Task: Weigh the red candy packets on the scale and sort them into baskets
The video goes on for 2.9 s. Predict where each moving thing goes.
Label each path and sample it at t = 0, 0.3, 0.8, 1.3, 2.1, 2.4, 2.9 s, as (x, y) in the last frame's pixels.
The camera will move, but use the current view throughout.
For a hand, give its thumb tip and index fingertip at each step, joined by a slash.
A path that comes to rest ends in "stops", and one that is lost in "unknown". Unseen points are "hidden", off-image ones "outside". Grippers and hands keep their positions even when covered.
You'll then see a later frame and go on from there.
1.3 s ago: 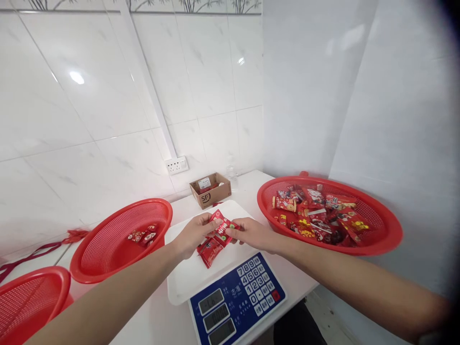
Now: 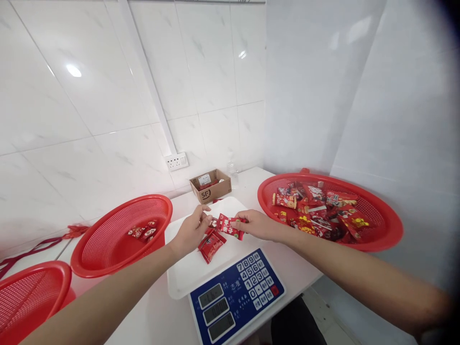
red candy packet with white lettering: (230, 226) (229, 230) (222, 234) hidden hidden hidden hidden
large red and yellow candy packet: hidden hidden hidden (216, 241) (197, 234) (201, 245) (213, 249)
red candy packet with black emblem: (211, 245) (213, 246) (212, 246) (228, 229) (224, 238) (222, 237) (231, 231)
left hand: (211, 216)/(211, 213) (215, 239)/(211, 219) (222, 245)/(215, 218) (223, 249)/(228, 221) (231, 224)/(222, 211) (224, 235)/(227, 216) (230, 227)/(225, 216)
right hand: (230, 224)/(234, 230) (230, 241)/(222, 221) (219, 248)/(215, 221) (270, 245)/(263, 229) (282, 248)/(278, 241) stops

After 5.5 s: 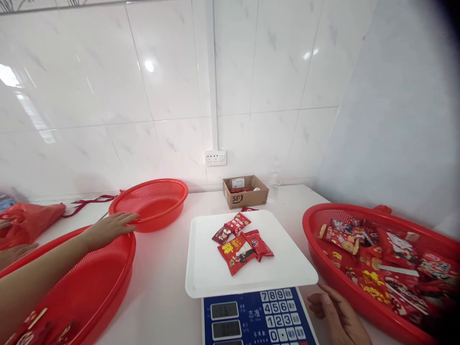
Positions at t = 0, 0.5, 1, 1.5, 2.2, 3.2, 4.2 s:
small red plastic basket: (149, 203) (149, 203) (166, 204) (175, 201) stops
large red plastic basket: hidden (46, 272) (62, 259) stops
large red and yellow candy packet: (237, 253) (237, 253) (237, 253) (237, 253) (239, 255) hidden (183, 211)

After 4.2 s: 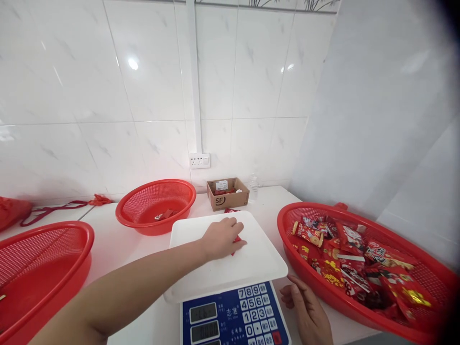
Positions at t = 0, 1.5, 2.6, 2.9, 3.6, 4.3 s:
large red and yellow candy packet: hidden hidden (325, 219) (254, 211) (238, 232) (238, 226)
red candy packet with black emblem: hidden hidden hidden (243, 220) (212, 237) (210, 236)
red candy packet with large white circle: hidden hidden hidden (270, 229) (261, 240) (232, 250)
right hand: (293, 285)/(286, 277) (323, 260)/(315, 237) (321, 221)/(323, 210) (254, 211)/(251, 202) (245, 226)/(244, 221) (216, 241)/(211, 226)

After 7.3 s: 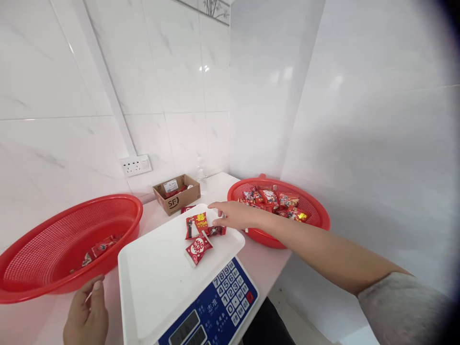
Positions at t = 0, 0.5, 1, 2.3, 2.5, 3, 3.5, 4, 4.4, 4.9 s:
large red and yellow candy packet: (197, 225) (195, 226) hidden (169, 243) stops
red candy packet with large white circle: (198, 247) (198, 247) hidden (170, 274) (170, 274) (170, 274) (170, 274) (170, 274) (170, 274) (178, 274)
dark red and black candy packet: (216, 230) (217, 239) hidden (197, 258) stops
left hand: (98, 283)/(100, 279) (102, 280)/(106, 278) (104, 279)/(107, 277) (109, 284)/(120, 275) (111, 286)/(123, 278) (109, 291)/(129, 281) (112, 287)/(128, 281) (114, 284)/(129, 277) (123, 279)/(118, 274) (180, 275)/(182, 260)
right hand: (212, 224)/(207, 208) (200, 235)/(198, 215) unknown

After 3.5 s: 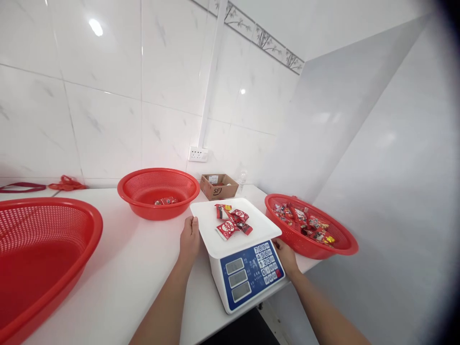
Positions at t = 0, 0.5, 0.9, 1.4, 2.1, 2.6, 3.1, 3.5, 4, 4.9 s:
red candy packet with large white circle: (227, 228) (227, 228) (227, 228) (232, 230) (267, 228) (259, 235) (259, 239) (262, 239) (260, 236) (224, 226)
left hand: (195, 217)/(199, 221) (198, 216)/(200, 219) (205, 214)/(196, 213) (240, 227)/(238, 222) (271, 225)/(273, 216) (257, 230)/(260, 226) (266, 235)/(257, 240) (275, 229)/(259, 237) (274, 231)/(260, 236) (227, 222)/(220, 216)
right hand: (270, 241)/(267, 244) (269, 241)/(266, 245) (269, 243)/(268, 252) (271, 246)/(272, 256) (277, 223)/(263, 226) (269, 228)/(255, 225) (271, 227)/(260, 236) (276, 232)/(265, 243) (274, 222)/(266, 239) (251, 211)/(245, 201)

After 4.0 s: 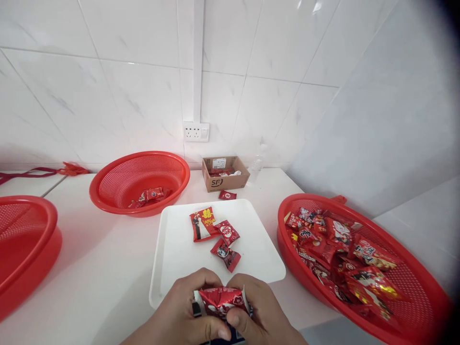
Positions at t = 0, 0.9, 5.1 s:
small red plastic basket: (140, 183) (140, 183) (113, 191)
red candy packet with large white circle: (221, 300) (195, 248) (194, 250)
red candy packet with small white circle: (227, 232) (235, 233) (244, 251)
left hand: (234, 324)/(217, 305) (190, 253)/(188, 237) (117, 220)/(127, 212)
right hand: (232, 317)/(229, 312) (234, 238)/(232, 217) (237, 250)/(236, 239)

